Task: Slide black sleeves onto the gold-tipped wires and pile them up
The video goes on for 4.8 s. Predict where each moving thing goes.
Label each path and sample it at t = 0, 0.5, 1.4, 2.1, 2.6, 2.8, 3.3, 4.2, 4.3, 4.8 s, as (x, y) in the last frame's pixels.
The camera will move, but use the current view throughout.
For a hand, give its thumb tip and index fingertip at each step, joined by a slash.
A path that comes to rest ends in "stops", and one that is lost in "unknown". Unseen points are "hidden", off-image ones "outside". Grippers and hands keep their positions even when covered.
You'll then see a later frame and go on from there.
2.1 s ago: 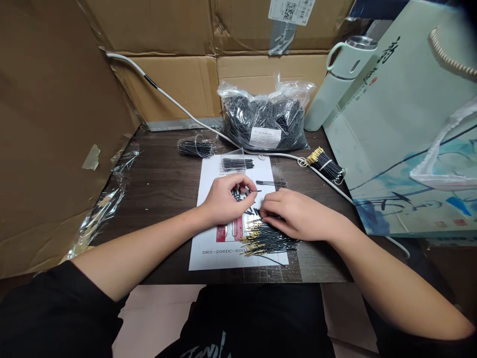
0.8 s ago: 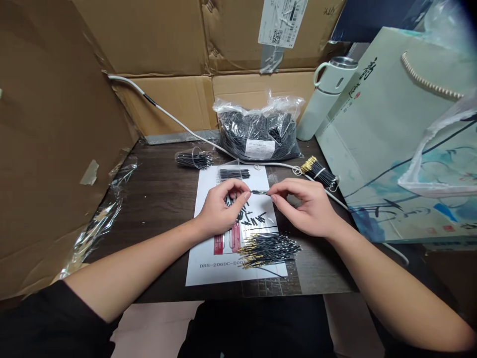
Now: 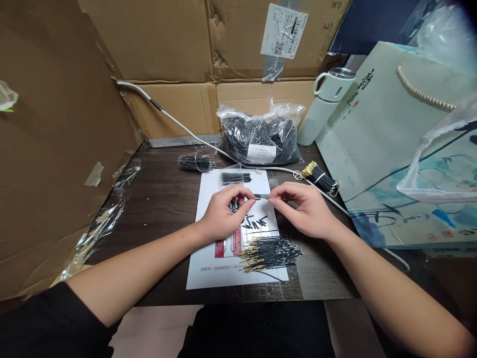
gold-tipped black wire: (271, 199) (271, 201) (269, 202) (269, 201) (269, 201) (269, 201) (269, 202) (270, 224) (269, 224) hidden
right hand: (272, 200)/(270, 203) (270, 201)/(268, 205) (266, 203)/(265, 205) (267, 202)/(267, 204) (267, 202)/(266, 205) (267, 202)/(267, 206) (267, 202)/(266, 208) (263, 223)/(262, 227) (264, 226)/(264, 228) (265, 228)/(268, 235)

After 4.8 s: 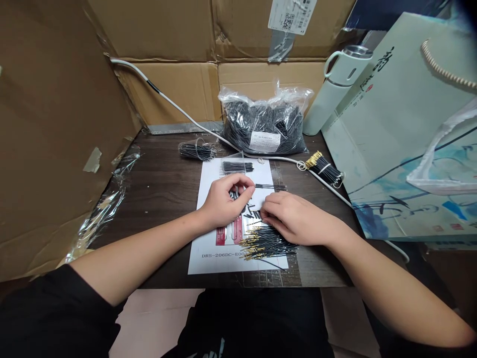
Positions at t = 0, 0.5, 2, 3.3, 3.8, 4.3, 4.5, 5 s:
gold-tipped black wire: (268, 221) (274, 188) (273, 190) (271, 189) (273, 190) (273, 193) stops
short black sleeve: (256, 186) (257, 185) (259, 189) (259, 189) (260, 189) (260, 192) stops
left hand: (254, 189)/(253, 189) (252, 186)/(252, 184) (255, 191)/(257, 190) (255, 193)/(255, 186) (252, 197)/(254, 197) (252, 199)/(254, 199) (254, 197)/(258, 192) (255, 196)/(257, 196)
right hand: (266, 217)/(268, 224) (274, 192)/(270, 188) (272, 188)/(272, 194) (271, 188)/(270, 192) (273, 189)/(272, 193) (273, 191)/(273, 195) (273, 192)/(272, 198) (271, 193)/(271, 199)

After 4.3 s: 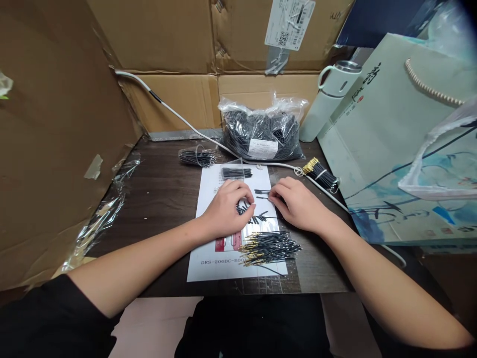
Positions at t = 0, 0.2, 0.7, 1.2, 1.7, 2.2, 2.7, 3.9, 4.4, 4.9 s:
short black sleeve: hidden hidden hidden hidden hidden hidden (245, 202) (259, 192) (260, 197) (262, 198)
left hand: (252, 204)/(254, 205) (254, 202)/(257, 197) (254, 201)/(257, 201) (248, 202)/(250, 203) (244, 205)/(248, 203) (240, 202)/(237, 203) (241, 200)/(241, 203) (256, 196)/(257, 193) (257, 199)/(260, 200) (258, 201)/(260, 201)

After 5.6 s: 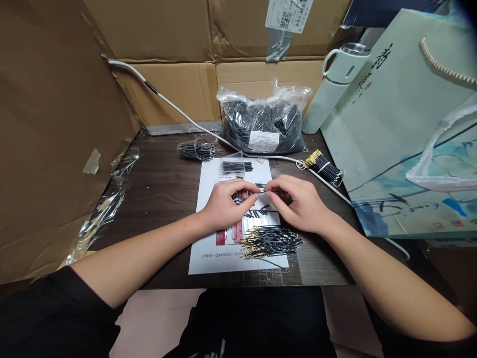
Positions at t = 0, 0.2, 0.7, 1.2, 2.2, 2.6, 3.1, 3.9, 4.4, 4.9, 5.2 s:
gold-tipped black wire: hidden hidden hidden hidden (272, 213) (278, 189) (276, 190) (276, 193) stops
short black sleeve: hidden hidden hidden hidden hidden (253, 202) (258, 189) (261, 192) stops
left hand: (257, 196)/(260, 194) (258, 196)/(260, 194) (258, 196)/(259, 194) (251, 198)/(253, 197) (250, 199)/(252, 202) (252, 203)/(253, 207) (254, 192)/(256, 189) (256, 193)/(259, 193) stops
right hand: (270, 194)/(267, 196) (270, 194)/(267, 196) (271, 194)/(267, 196) (269, 190)/(266, 191) (268, 209)/(268, 214) (276, 188)/(276, 191) (276, 190)/(275, 193) (273, 194)/(272, 197) (271, 195)/(268, 199) stops

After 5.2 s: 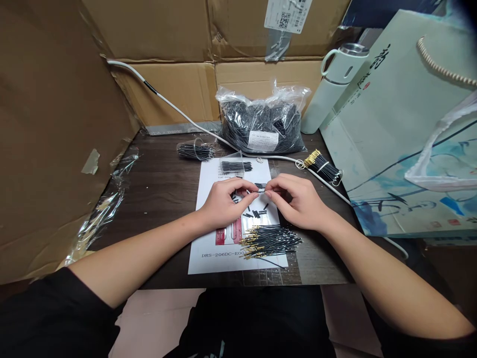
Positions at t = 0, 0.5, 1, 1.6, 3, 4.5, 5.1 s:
gold-tipped black wire: hidden hidden hidden hidden (270, 222) (277, 191) (277, 193)
short black sleeve: hidden hidden hidden hidden (260, 213) (261, 189) (261, 192)
left hand: (257, 195)/(257, 192) (256, 196)/(256, 187) (255, 192)/(257, 193) (255, 194)/(255, 190) (258, 214)/(258, 216) (255, 191)/(258, 189) (257, 194)/(261, 193)
right hand: (270, 193)/(267, 196) (270, 193)/(268, 195) (271, 192)/(269, 195) (271, 191)/(269, 195) (272, 224)/(272, 230) (275, 194)/(271, 197) (273, 194)/(270, 199)

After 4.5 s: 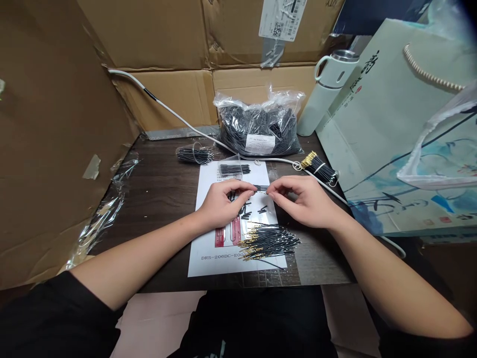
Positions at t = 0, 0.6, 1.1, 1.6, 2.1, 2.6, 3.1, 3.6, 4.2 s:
left hand: (253, 193)/(256, 191) (255, 196)/(259, 195) (256, 198)/(261, 197) (256, 199)/(260, 197) (256, 199)/(258, 196) (256, 200)/(258, 196) (255, 199)/(258, 195) (255, 200)/(258, 196) (255, 207)/(256, 204)
right hand: (272, 196)/(269, 199) (270, 196)/(268, 200) (267, 196)/(263, 193) (266, 197)/(263, 193) (264, 197)/(261, 194) (264, 197)/(260, 193) (265, 197)/(261, 192) (264, 197)/(260, 193) (269, 193)/(264, 190)

